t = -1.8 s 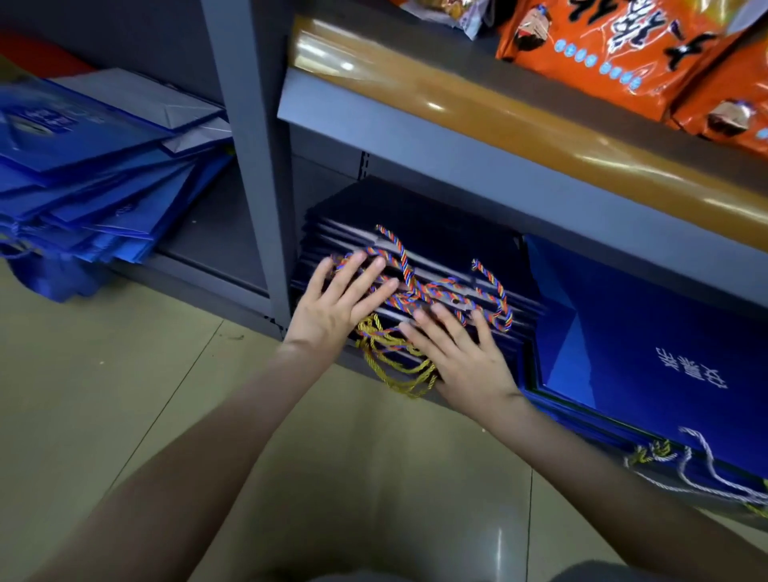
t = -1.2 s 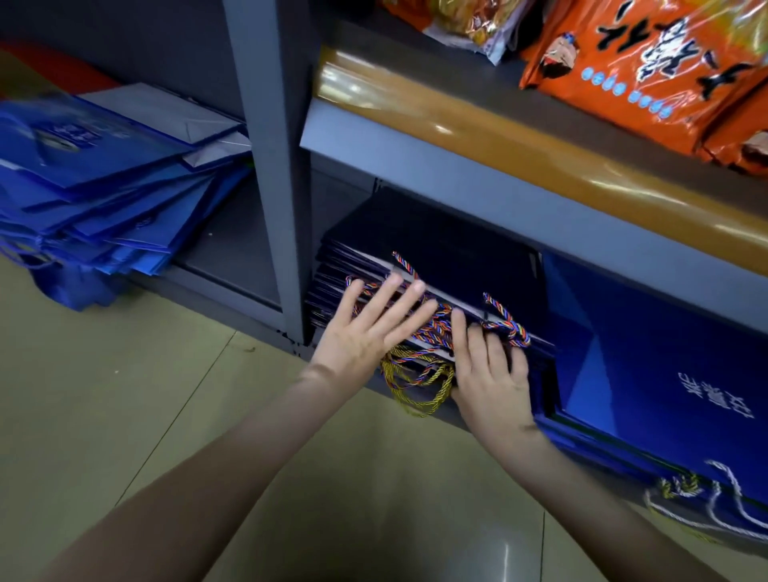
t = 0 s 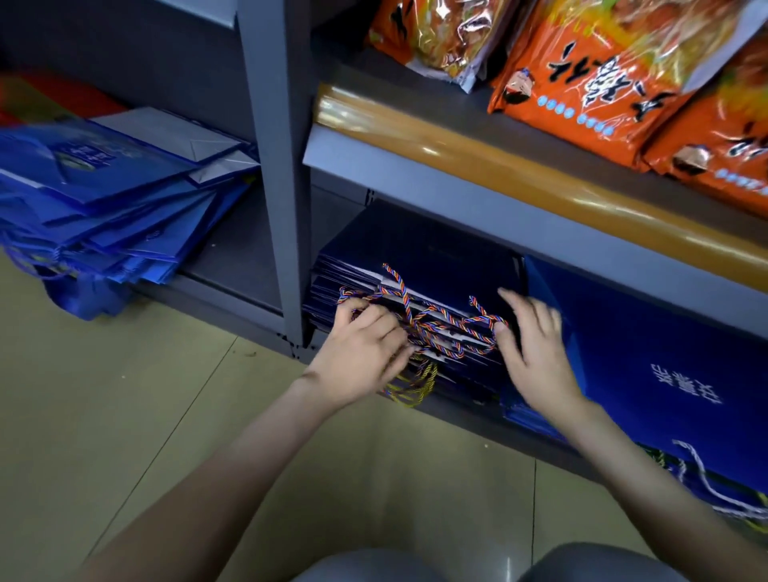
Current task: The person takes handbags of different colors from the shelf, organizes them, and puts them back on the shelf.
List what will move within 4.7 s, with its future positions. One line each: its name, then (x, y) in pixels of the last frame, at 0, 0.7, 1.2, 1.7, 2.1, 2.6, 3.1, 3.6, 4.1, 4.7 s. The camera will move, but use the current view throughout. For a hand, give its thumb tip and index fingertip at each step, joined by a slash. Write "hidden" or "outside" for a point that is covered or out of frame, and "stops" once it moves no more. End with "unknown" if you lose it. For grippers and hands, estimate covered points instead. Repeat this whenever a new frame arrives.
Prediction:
stack of navy paper bags with striped rope handles: (420, 288) (439, 287) (444, 287) (447, 303) (450, 306) (448, 282) (454, 278) (440, 276) (426, 276) (448, 290)
left hand: (409, 339)/(395, 338) (409, 295)/(424, 269) (443, 301)/(421, 307) (417, 278)/(405, 289) (446, 352)/(442, 289) (401, 234)/(462, 204) (453, 288)/(465, 251) (402, 247)/(436, 230) (396, 306)/(409, 260) (444, 312)/(433, 244)
right hand: (493, 321)/(496, 289) (533, 299)/(530, 315) (488, 356)/(483, 289) (474, 374)/(479, 366) (541, 354)/(527, 343) (483, 341)/(479, 301) (493, 333)/(478, 302) (508, 317)/(499, 270) (466, 323)/(464, 275) (558, 333)/(546, 285)

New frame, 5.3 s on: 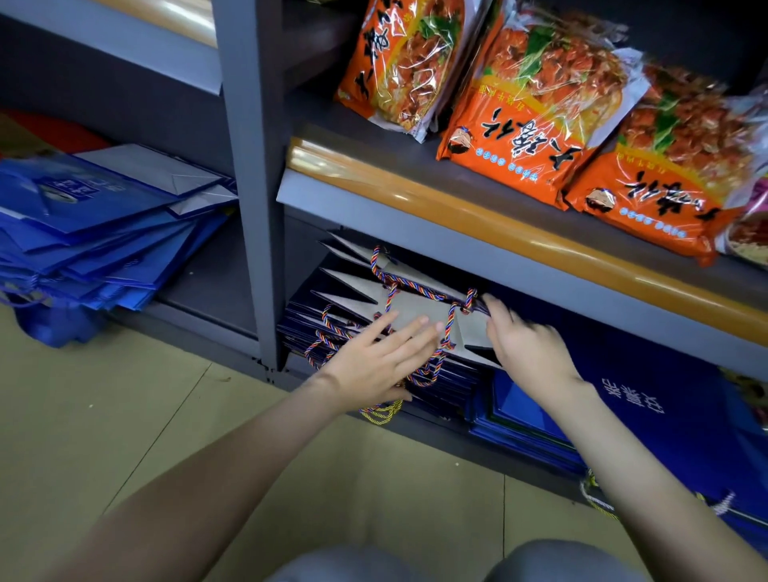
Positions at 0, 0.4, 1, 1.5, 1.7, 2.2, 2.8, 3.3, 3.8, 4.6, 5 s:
stack of navy paper bags with striped rope handles: (402, 306) (394, 310) (402, 307) (397, 301) (392, 308) (402, 303) (394, 301) (396, 300) (389, 296) (392, 297) (397, 301)
left hand: (406, 387)/(428, 326) (405, 373)/(422, 367) (450, 358)/(440, 298) (426, 381)/(455, 345) (410, 400)/(428, 369) (330, 388)/(357, 313) (354, 379)/(415, 321) (367, 392)/(393, 313) (384, 396)/(404, 320) (385, 399)/(384, 321) (342, 357)/(340, 327)
right hand: (504, 335)/(497, 292) (484, 368)/(481, 338) (499, 355)/(482, 303) (490, 317)/(488, 284) (458, 353)/(450, 307) (419, 418)/(397, 354) (439, 366)/(467, 319) (473, 336)/(487, 324) (456, 337)/(484, 324) (406, 383)/(425, 317) (346, 356)/(342, 321)

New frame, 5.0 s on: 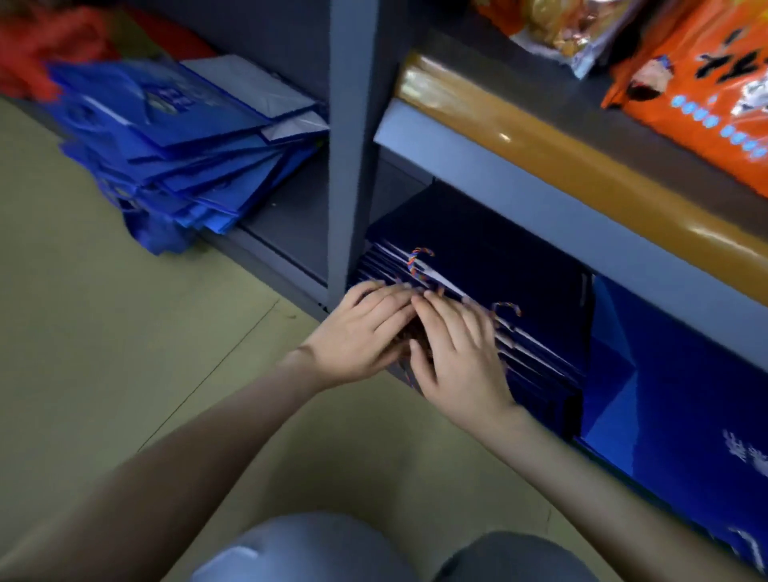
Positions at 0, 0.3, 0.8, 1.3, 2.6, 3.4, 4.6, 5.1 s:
stack of navy paper bags with striped rope handles: (486, 282) (471, 317) stops
left hand: (411, 334)/(415, 299) (279, 315)/(270, 297) (14, 295)/(26, 295) unknown
right hand: (416, 336)/(419, 295) (295, 303)/(300, 288) (26, 268)/(54, 265) unknown

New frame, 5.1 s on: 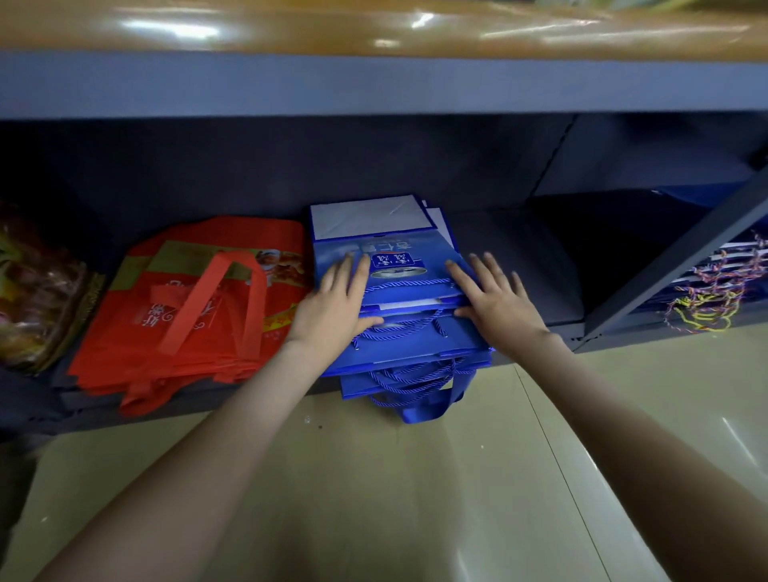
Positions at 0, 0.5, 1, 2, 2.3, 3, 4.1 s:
stack of bright blue paper bags with blue rope handles: (396, 282) (396, 265) (391, 271) (394, 279) (401, 278) (405, 275) (391, 275)
left hand: (379, 324)/(355, 264) (366, 319)/(359, 260) (316, 326)/(334, 286) (376, 295)/(370, 242) (328, 311)/(341, 275) (341, 307)/(365, 273) (320, 314)/(338, 281)
right hand: (453, 306)/(452, 260) (447, 275)/(460, 253) (434, 286)/(435, 286) (450, 271)/(427, 264) (435, 337)/(425, 292) (417, 316)/(417, 257) (419, 348)/(432, 301)

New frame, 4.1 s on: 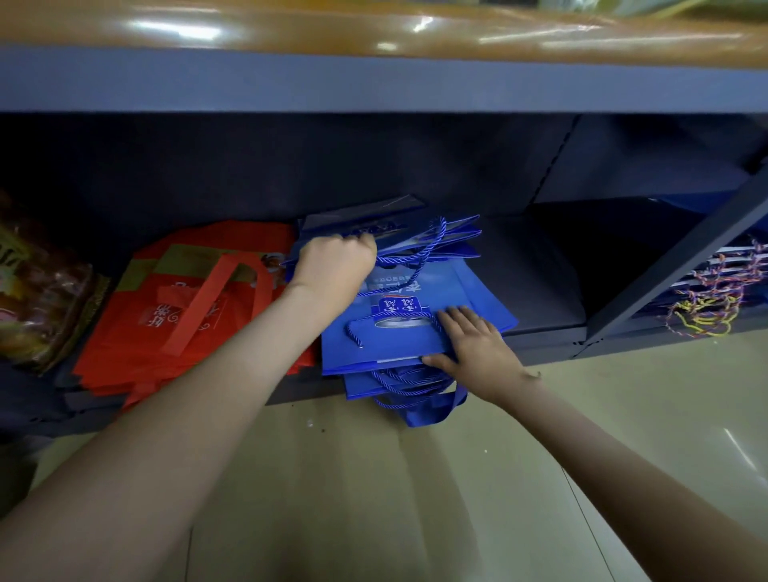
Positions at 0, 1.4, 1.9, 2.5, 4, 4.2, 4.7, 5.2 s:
stack of bright blue paper bags with blue rope handles: (396, 276) (406, 286) (402, 281) (411, 279) (414, 211) (416, 245) (410, 256) (401, 271)
left hand: (326, 313)/(344, 280) (420, 357)/(392, 296) (422, 384)/(396, 299) (408, 336)/(437, 303) (401, 275)/(412, 177) (402, 299)/(424, 208) (404, 319)/(428, 224) (415, 379)/(425, 279)
right hand: (424, 348)/(436, 302) (457, 363)/(446, 294) (446, 337)/(443, 286) (466, 350)/(501, 281) (466, 257)/(544, 201) (457, 286)/(539, 227) (471, 295)/(534, 244) (452, 342)/(501, 274)

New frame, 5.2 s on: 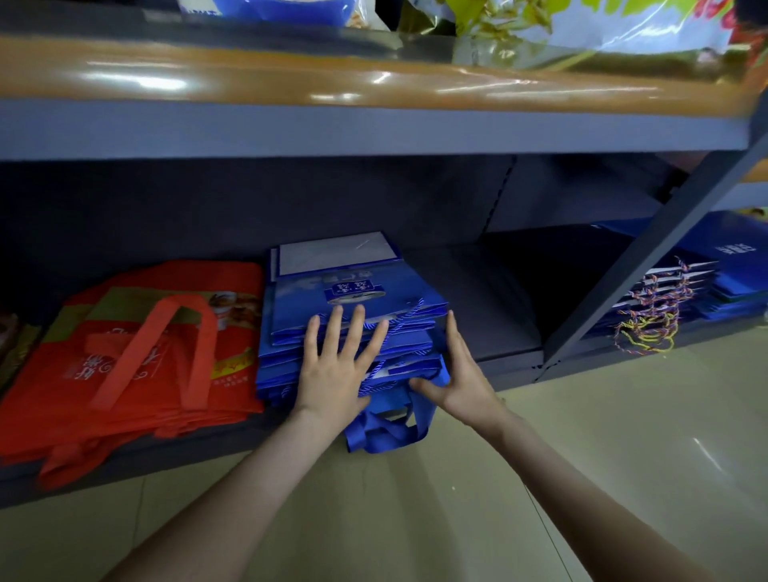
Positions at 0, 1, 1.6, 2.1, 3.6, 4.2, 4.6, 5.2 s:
stack of bright blue paper bags with blue rope handles: (350, 306) (357, 316) (359, 321) (389, 317) (398, 309) (348, 336) (346, 337) (367, 291)
blue fabric tote bags: (386, 408) (386, 408) (386, 408) (386, 408) (350, 397) (316, 444) stops
left hand: (371, 417)/(374, 313) (325, 336)/(283, 302) (305, 360)/(275, 320) (373, 378)/(315, 336) (333, 418)/(336, 403) (292, 390)/(309, 368) (294, 394)/(324, 359) (343, 322)/(362, 256)
right hand: (405, 376)/(450, 304) (419, 315)/(414, 313) (439, 318)/(466, 303) (393, 421)/(396, 321) (412, 374)/(408, 312) (374, 395)/(364, 336) (358, 424)/(346, 352) (377, 324)/(377, 253)

